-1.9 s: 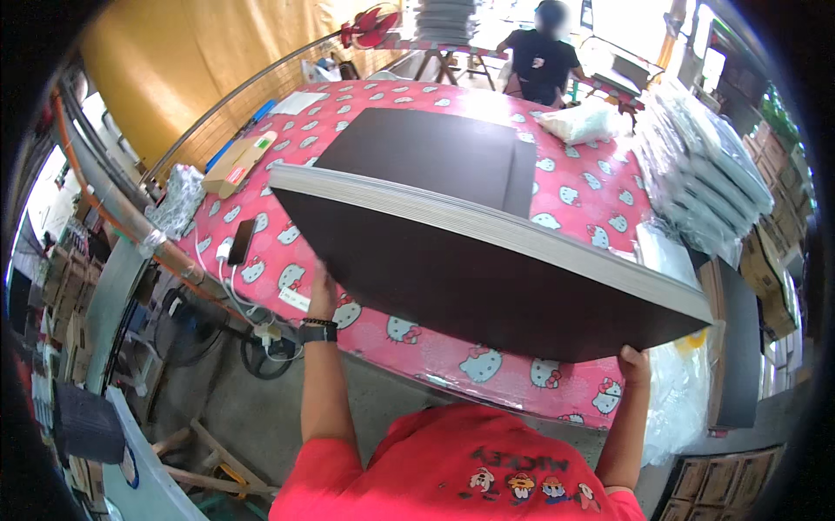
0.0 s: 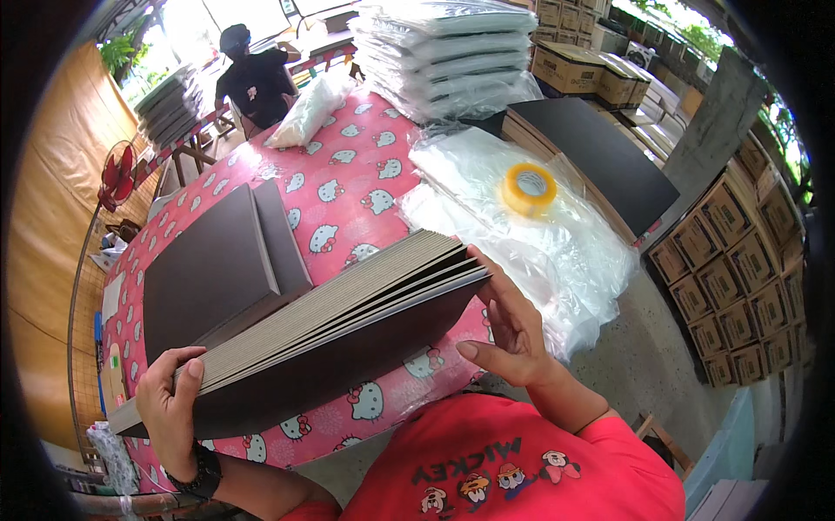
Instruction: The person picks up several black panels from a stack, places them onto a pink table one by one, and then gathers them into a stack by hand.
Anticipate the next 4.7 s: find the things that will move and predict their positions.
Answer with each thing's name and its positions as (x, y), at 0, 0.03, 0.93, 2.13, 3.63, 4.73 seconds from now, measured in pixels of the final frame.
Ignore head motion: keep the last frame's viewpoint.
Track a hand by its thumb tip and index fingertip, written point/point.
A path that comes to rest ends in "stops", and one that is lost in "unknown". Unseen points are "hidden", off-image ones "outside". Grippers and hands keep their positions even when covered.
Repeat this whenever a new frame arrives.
stack of black panels: (326, 345) (326, 347) (323, 351) (310, 339) (308, 336) (310, 332)
left hand: (192, 360)/(194, 354) (192, 361)/(194, 354) (192, 356)/(194, 353) (191, 342)/(192, 346) (188, 343)/(191, 346) (184, 340)/(189, 341)
right hand: (460, 351)/(468, 253) (461, 352)/(468, 254) (475, 364)/(477, 263) (466, 319)/(452, 226) (470, 295)/(439, 233) (459, 301)/(432, 231)

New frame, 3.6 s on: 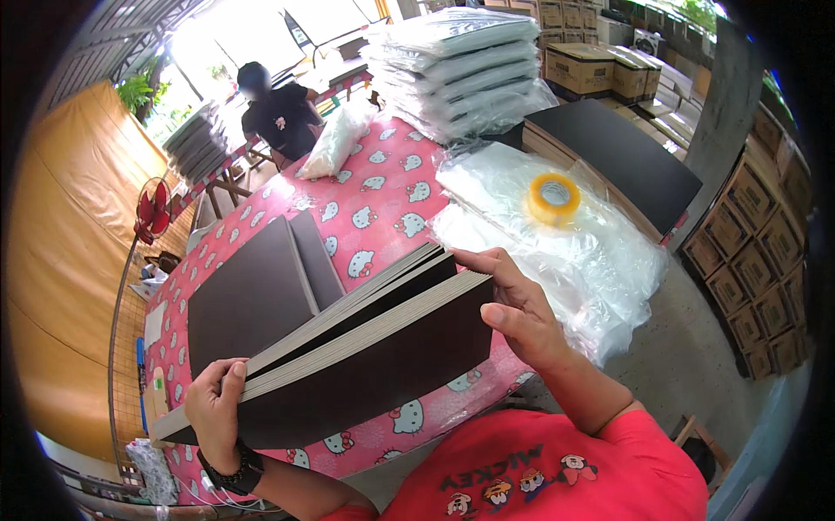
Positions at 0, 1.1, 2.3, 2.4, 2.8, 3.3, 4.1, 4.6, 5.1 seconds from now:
stack of black panels: (346, 354) (347, 350) (358, 357) (363, 364) (353, 379) (357, 382) (370, 398) (364, 396) (311, 440)
single black panel: (620, 156) (620, 156) (620, 156) (620, 156) (616, 153) (603, 142) (570, 219) (579, 203) (251, 348)
left hand: (236, 364)/(238, 366) (232, 361)/(236, 362) (268, 413)/(230, 384) (263, 413)/(234, 389) (238, 425)/(211, 394) (243, 430)/(214, 399) (299, 451)/(247, 418) (306, 441)/(260, 406) (302, 446)/(177, 453)
right hand: (486, 310)/(458, 256) (476, 317)/(451, 254) (493, 269)/(477, 224) (554, 198)/(549, 187) (640, 219)/(648, 202) (661, 160)/(655, 155) (543, 307)/(534, 261) (652, 170)/(662, 157) (429, 232)/(407, 191)

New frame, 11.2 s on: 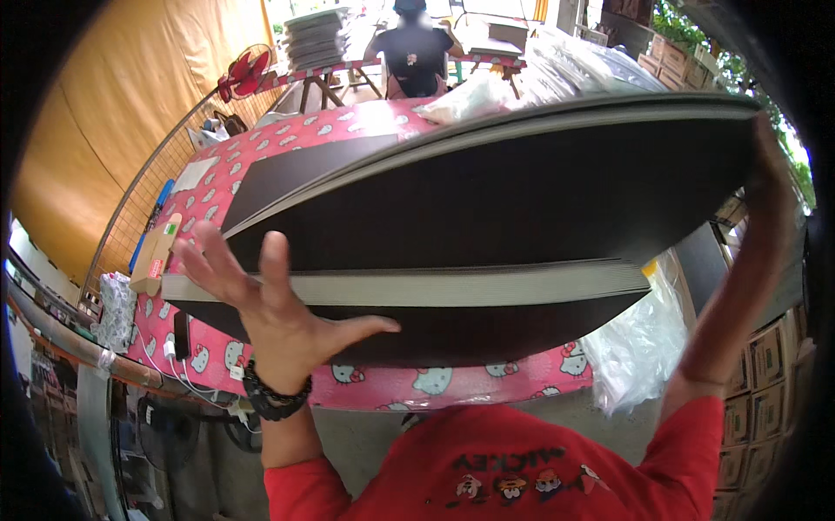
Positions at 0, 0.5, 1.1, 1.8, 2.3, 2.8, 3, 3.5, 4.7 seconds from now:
stack of black panels: (424, 313) (417, 288) (405, 325) (355, 177) (353, 206) (345, 201) (343, 199) (332, 197) (350, 180)
left hand: (399, 314)/(300, 214) (311, 290)/(263, 206) (258, 339)/(244, 320) (247, 153)/(241, 164) (223, 210)/(235, 210) (226, 244)/(225, 219) (235, 262)/(229, 218) (236, 261)/(223, 227) (673, 325)/(661, 313)
right hand: (724, 135)/(719, 119) (589, 333)/(592, 275) (548, 338)/(563, 304) (416, 122)/(436, 141) (429, 171)/(431, 188) (417, 209)/(441, 197) (429, 246)/(438, 219) (434, 242)/(446, 204) (727, 312)/(726, 319)

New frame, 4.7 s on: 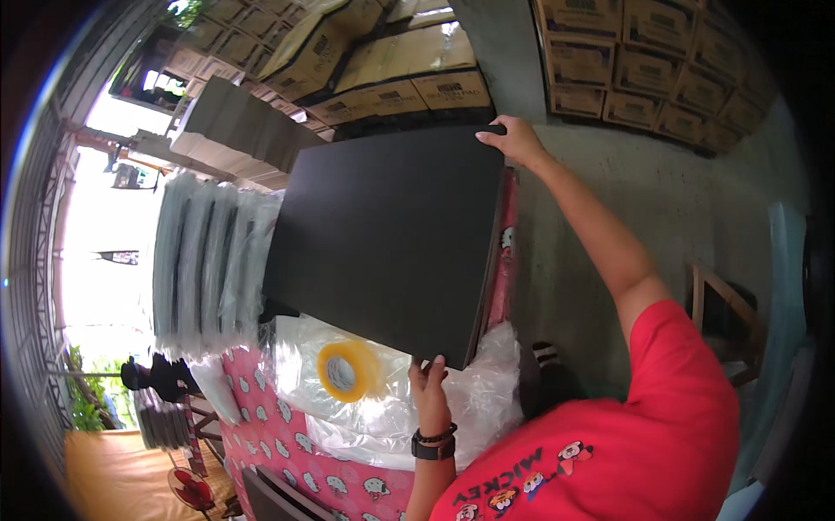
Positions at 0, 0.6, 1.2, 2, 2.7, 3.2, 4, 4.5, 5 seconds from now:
thick stack of black panels: (391, 241) (390, 231) (382, 239) (466, 233) (483, 258) (432, 434) outside outside outside
left hand: (441, 359)/(424, 347) (469, 330)/(466, 336) (480, 328)/(467, 317) (365, 283)/(342, 276) (384, 237)/(385, 239) (341, 504)/(341, 473) outside outside outside
right hand: (476, 137)/(491, 126) (472, 113)/(482, 110) (488, 253)/(494, 246) (639, 225)/(622, 229) (646, 257)/(632, 249) (623, 411)/(627, 368) outside/(342, 487) outside/(342, 517) outside

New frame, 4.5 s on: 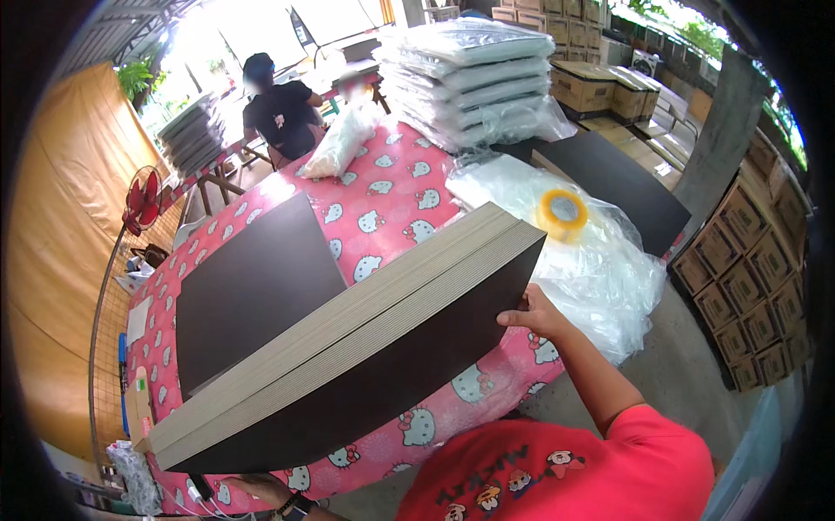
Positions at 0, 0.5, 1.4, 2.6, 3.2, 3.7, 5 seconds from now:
thick stack of black panels: (365, 358) (404, 354) (422, 337) (422, 322) (423, 327) stops
left hand: (221, 483)/(216, 452) (246, 418)/(218, 397) (257, 361)/(235, 382) stops
right hand: (499, 320)/(487, 285) (515, 315)/(496, 279) (557, 305)/(557, 226) (577, 256)/(536, 213) (566, 282)/(546, 222) (566, 297)/(551, 232) (572, 266)/(533, 224)

